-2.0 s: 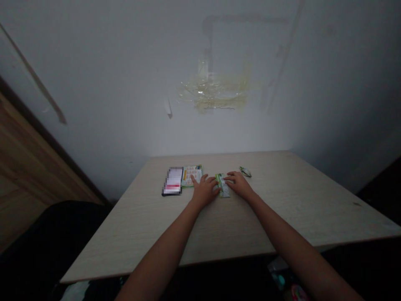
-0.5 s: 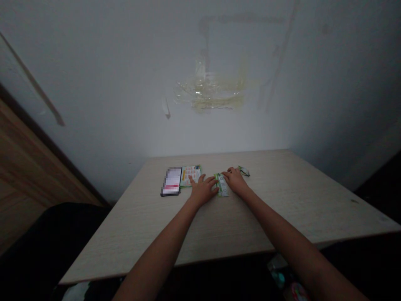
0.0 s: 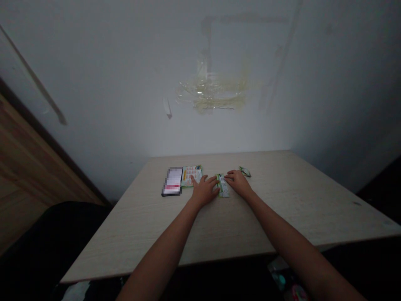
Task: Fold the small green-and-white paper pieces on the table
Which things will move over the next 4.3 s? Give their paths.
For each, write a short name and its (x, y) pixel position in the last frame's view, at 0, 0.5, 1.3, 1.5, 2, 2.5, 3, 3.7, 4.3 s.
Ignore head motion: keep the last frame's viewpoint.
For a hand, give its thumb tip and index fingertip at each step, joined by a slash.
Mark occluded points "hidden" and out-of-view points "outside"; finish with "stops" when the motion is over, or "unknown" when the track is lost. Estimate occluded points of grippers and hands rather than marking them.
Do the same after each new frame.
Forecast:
left hand: (219, 189)/(221, 182) (222, 189)/(220, 182) (222, 190)/(221, 181) (223, 191)/(221, 181) (226, 196)/(220, 180) stops
right hand: (225, 179)/(224, 177) (226, 182)/(224, 178) (229, 189)/(225, 180) (229, 192)/(225, 180) (230, 197)/(224, 180) (227, 186)/(225, 180) (228, 190)/(225, 181) (230, 196)/(225, 181) (230, 189)/(228, 188)

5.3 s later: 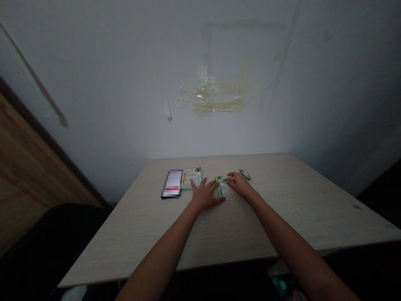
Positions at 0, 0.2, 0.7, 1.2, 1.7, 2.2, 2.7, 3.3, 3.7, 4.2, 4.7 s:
right hand: (226, 182)/(224, 181) (226, 181)/(224, 178) (226, 180)/(223, 175) (226, 182)/(224, 178) (227, 189)/(225, 181) (228, 197)/(224, 183) (230, 202)/(224, 184) (228, 191)/(228, 191) (228, 186)/(226, 185) (227, 182)/(223, 178) (227, 182)/(224, 176)

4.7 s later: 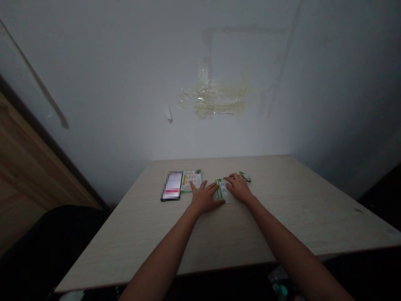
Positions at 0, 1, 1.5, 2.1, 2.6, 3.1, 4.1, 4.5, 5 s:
right hand: (227, 184)/(224, 178) (228, 192)/(225, 183) (230, 200)/(225, 185) (231, 204)/(225, 185) (229, 193)/(229, 193) (228, 185)/(226, 184) (226, 185)/(224, 180) (227, 187)/(225, 182) (228, 196)/(224, 185)

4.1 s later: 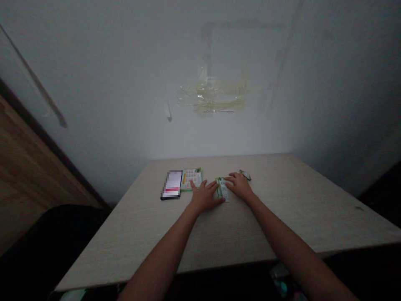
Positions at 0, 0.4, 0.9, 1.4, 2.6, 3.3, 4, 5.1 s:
right hand: (226, 183)/(224, 178) (227, 186)/(225, 181) (228, 195)/(224, 184) (230, 201)/(225, 185) (229, 190)/(228, 190) (227, 183)/(225, 183) (226, 181)/(223, 178) (226, 184)/(224, 179)

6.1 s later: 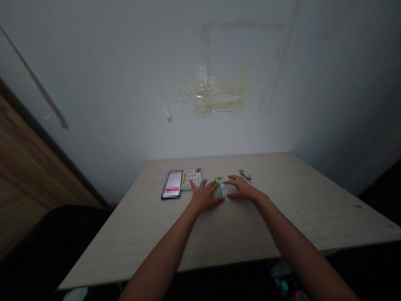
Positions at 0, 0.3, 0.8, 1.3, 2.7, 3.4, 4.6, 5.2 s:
green-and-white printed paper sheet: (222, 189) (222, 189) (219, 186) (219, 182) (221, 181) stops
left hand: (225, 199)/(220, 184) (224, 199)/(221, 184) (223, 196)/(219, 183) (220, 194)/(219, 188) (219, 191)/(214, 182) (219, 193)/(217, 187) (219, 190)/(216, 186) (218, 187)/(217, 187)
right hand: (229, 197)/(224, 183) (230, 201)/(224, 184) (228, 199)/(224, 190) (227, 191)/(224, 189) (228, 187)/(222, 175) (230, 187)/(226, 183) (235, 185)/(228, 183) (235, 186)/(226, 183)

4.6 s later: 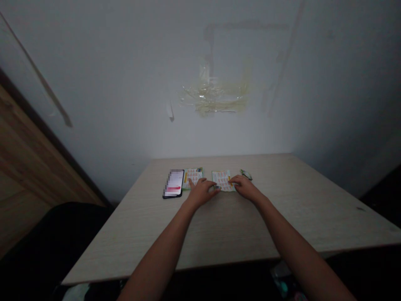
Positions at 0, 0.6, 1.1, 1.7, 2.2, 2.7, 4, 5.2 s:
right hand: (236, 186)/(228, 183) (236, 186)/(227, 183) (235, 186)/(227, 185) (233, 184)/(228, 185) (231, 184)/(232, 187) (227, 185)/(233, 187) (225, 190)/(223, 186) (226, 192)/(224, 192)

